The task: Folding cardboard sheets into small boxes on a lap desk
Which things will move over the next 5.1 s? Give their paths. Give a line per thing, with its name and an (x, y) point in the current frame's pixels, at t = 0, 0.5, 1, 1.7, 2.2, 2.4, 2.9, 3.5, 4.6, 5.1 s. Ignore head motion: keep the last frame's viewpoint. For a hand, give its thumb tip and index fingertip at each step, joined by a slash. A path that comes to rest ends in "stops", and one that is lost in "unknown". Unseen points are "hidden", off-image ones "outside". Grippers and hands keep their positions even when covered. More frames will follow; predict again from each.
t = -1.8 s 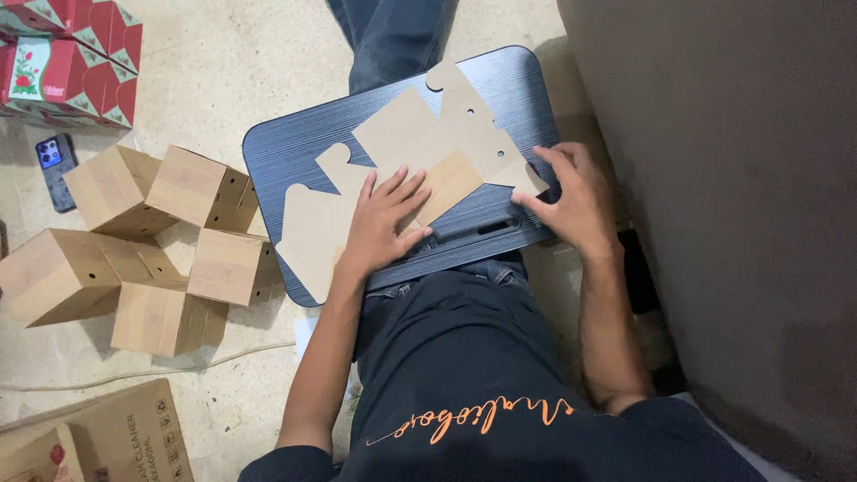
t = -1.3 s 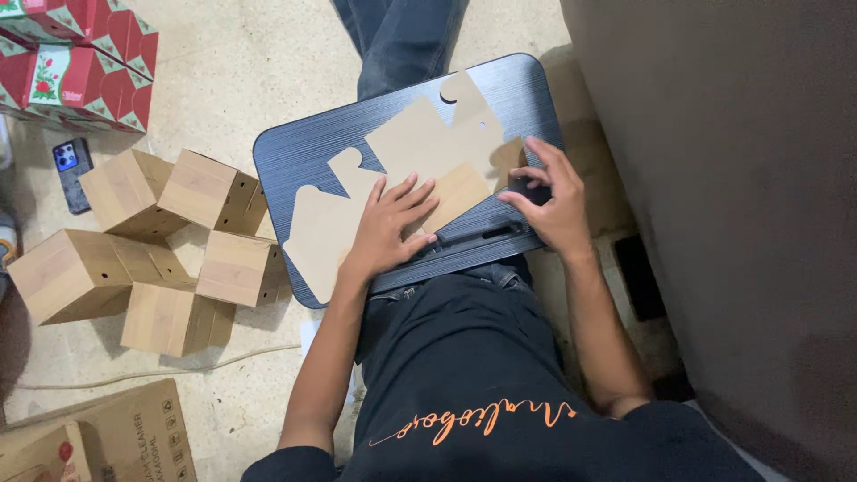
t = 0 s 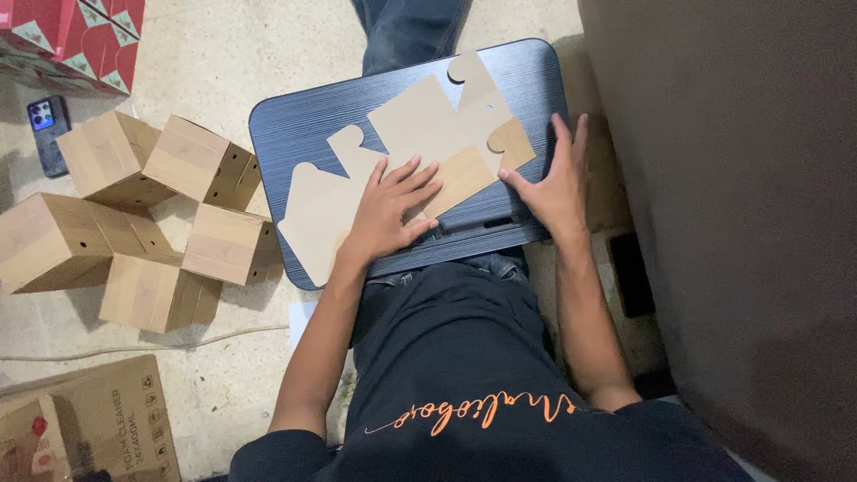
flat die-cut cardboard box sheet: (414, 161) (413, 162) (415, 161) (415, 161) (414, 161) (414, 161) (415, 162) (408, 173) (426, 97) (381, 110)
left hand: (437, 225)/(442, 187) (437, 225)/(443, 187) (437, 224)/(444, 186) (439, 225)/(445, 187) (438, 225)/(443, 189) (438, 224)/(443, 188) (439, 224)/(444, 187) (392, 215)/(389, 196) (441, 252)/(451, 234) (410, 228)/(394, 194)
right hand: (502, 174)/(554, 112) (505, 168)/(569, 108) (520, 154)/(568, 107) (539, 145)/(569, 110) (510, 165)/(556, 108) (509, 166)/(556, 107) (535, 148)/(555, 109) (538, 159)/(538, 127) (538, 151)/(554, 153) (448, 205)/(441, 188)

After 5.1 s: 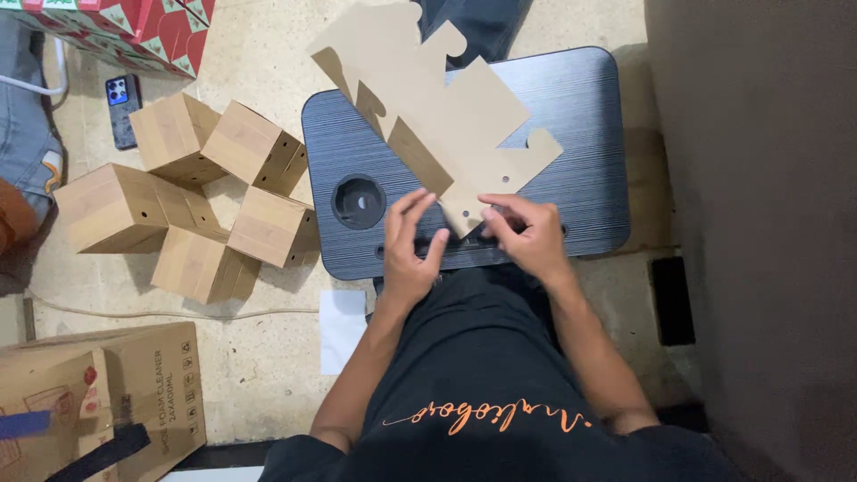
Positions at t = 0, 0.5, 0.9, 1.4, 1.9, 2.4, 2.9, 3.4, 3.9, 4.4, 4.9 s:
flat die-cut cardboard box sheet: (428, 110) (426, 110) (437, 103) (457, 86) (477, 100) stops
left hand: (446, 229)/(433, 195) (480, 256)/(435, 181) (480, 242)/(454, 215) (463, 216)/(450, 170) (473, 220)/(456, 171) stops
right hand: (485, 210)/(481, 192) (507, 183)/(564, 141) (508, 193)/(549, 166) (489, 219)/(501, 198) (480, 242)/(480, 230) (488, 218)/(485, 214) (487, 205)/(484, 199) (480, 232)/(477, 224) (482, 202)/(479, 192) (481, 222)/(478, 209) (481, 220)/(477, 206)

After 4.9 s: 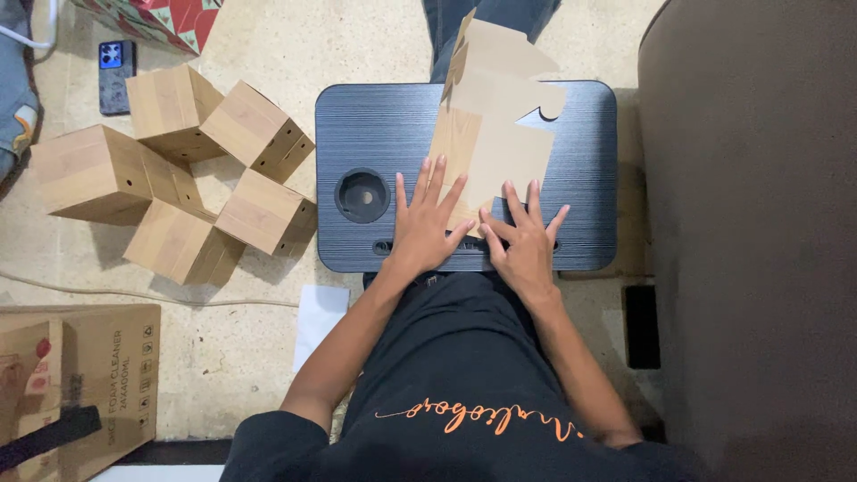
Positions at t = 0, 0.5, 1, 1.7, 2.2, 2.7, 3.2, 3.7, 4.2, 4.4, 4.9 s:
right hand: (482, 228)/(480, 215) (483, 209)/(481, 198) (493, 213)/(489, 223) (493, 208)/(487, 213) (488, 204)/(487, 205) (491, 211)/(489, 221) (495, 212)/(489, 221) (494, 207)/(488, 214) (490, 203)/(488, 207) (488, 203)/(486, 204) (493, 208)/(490, 214)

